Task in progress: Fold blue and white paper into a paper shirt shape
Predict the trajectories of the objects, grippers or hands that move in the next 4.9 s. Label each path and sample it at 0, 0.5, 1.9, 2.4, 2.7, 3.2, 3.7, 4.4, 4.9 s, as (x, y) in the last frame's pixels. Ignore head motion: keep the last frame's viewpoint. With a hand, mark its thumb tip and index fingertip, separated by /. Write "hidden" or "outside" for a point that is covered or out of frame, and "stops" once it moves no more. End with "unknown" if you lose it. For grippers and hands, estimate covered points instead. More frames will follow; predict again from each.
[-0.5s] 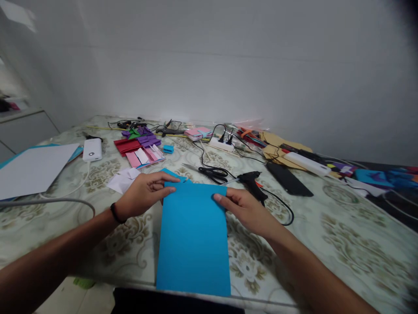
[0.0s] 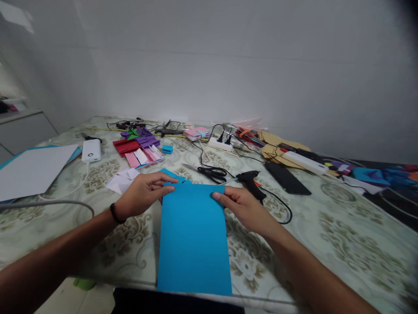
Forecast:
blue paper sheet: (194, 235) (193, 237) (195, 247) (194, 235) (194, 231) (195, 225) (194, 213) (191, 203) (188, 195)
left hand: (175, 188)/(177, 185) (176, 190)/(179, 186) (179, 207)/(192, 204) (176, 197)/(189, 194) (175, 194)/(187, 190) (174, 191)/(184, 184) (172, 186)/(181, 179) (168, 178)/(176, 171) (163, 172)/(169, 164)

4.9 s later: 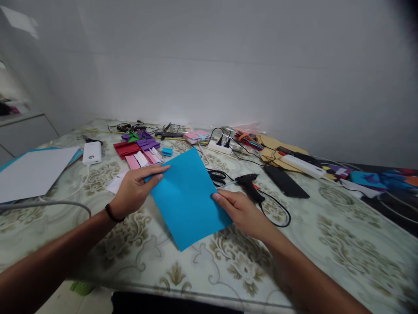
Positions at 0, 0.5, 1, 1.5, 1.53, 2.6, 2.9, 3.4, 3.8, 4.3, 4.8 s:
blue paper sheet: (187, 197) (186, 191) (187, 184) (190, 190) (191, 193) (185, 237) (186, 246) (188, 258) (191, 256) (180, 236) (180, 228)
left hand: (164, 175)/(169, 167) (161, 168)/(162, 161) (157, 165)/(157, 157) unknown
right hand: (210, 193)/(224, 209) (215, 187)/(222, 205) (225, 180)/(223, 194) (228, 179)/(227, 194) (228, 179)/(227, 194) (203, 206)/(199, 208) (199, 212)/(199, 216) (194, 219)/(192, 220) (194, 218)/(194, 224) (203, 207)/(208, 214) (210, 199)/(215, 205)

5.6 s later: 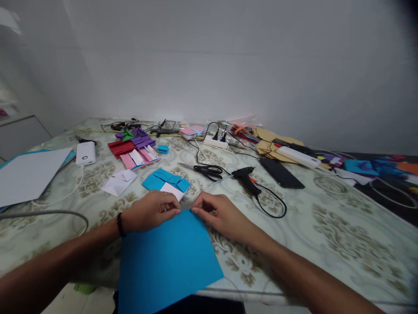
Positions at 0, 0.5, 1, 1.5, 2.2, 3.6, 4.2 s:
blue paper sheet: (167, 259) (198, 225) (211, 210) (202, 220) (198, 246) (201, 256) (189, 224)
left hand: (179, 211)/(178, 214) (173, 200)/(172, 205) (171, 196)/(169, 201) (170, 191)/(168, 196) (174, 199)/(170, 204) (178, 206)/(175, 211) (165, 183)/(161, 189)
right hand: (192, 209)/(194, 213) (217, 180)/(217, 184) (230, 169)/(231, 173) (214, 187)/(216, 193) (203, 208)/(205, 213) (199, 214)/(200, 218) (209, 197)/(213, 203)

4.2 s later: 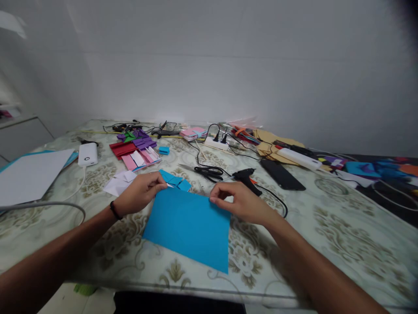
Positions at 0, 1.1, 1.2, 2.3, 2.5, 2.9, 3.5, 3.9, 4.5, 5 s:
blue paper sheet: (190, 225) (188, 218) (187, 220) (160, 251) (159, 252) (151, 263) (160, 264) (177, 251) (199, 229) (193, 227)
left hand: (167, 184)/(162, 190) (168, 189)/(165, 194) (168, 192)/(166, 196) (177, 210)/(176, 215) (177, 210)/(176, 215) (182, 216)/(181, 221) (180, 216)/(179, 220) (176, 210)/(175, 214) (173, 204)/(172, 209) (169, 201)/(169, 205)
right hand: (209, 199)/(213, 204) (215, 183)/(219, 188) (213, 185)/(217, 190) (195, 209)/(198, 214) (195, 210)/(198, 215) (192, 218)/(193, 221) (199, 216)/(198, 219) (206, 202)/(209, 206) (221, 185)/(223, 188) (218, 186)/(219, 191)

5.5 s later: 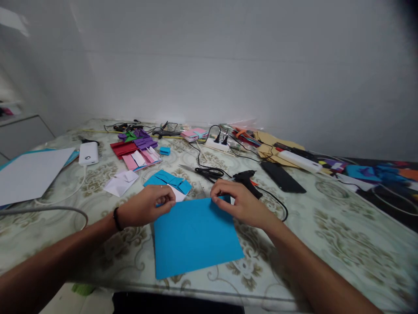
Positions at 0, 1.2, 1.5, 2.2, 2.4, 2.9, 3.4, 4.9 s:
blue paper sheet: (195, 234) (196, 238) (196, 236) (195, 234) (194, 234) (194, 234) (197, 239) (203, 239)
left hand: (173, 202)/(171, 207) (172, 191)/(168, 197) (170, 190)/(167, 195) (171, 189)/(166, 194) (171, 189)/(166, 193) (171, 188)/(166, 192) (173, 192)/(169, 196) (172, 200)/(170, 204)
right hand: (213, 198)/(214, 204) (210, 207)/(211, 212) (210, 206)/(212, 211) (210, 205)/(212, 209) (210, 204)/(212, 209) (209, 205)/(212, 210) (208, 207)/(210, 212) (208, 209)/(210, 213)

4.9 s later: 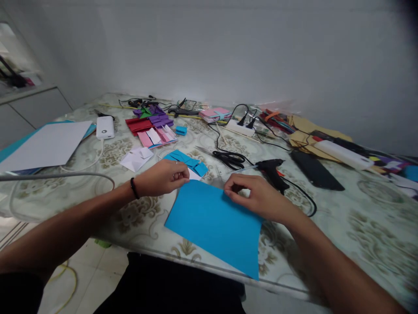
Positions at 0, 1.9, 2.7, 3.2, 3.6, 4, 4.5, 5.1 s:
blue paper sheet: (217, 221) (215, 216) (216, 216) (218, 216) (216, 218) (212, 220) (215, 233) (205, 207)
right hand: (226, 192)/(227, 197) (227, 188)/(227, 192) (230, 187)/(230, 190) (230, 186)/(229, 190) (228, 186)/(228, 191) (226, 190)/(225, 193) (216, 196)/(215, 199) (240, 183)/(241, 187)

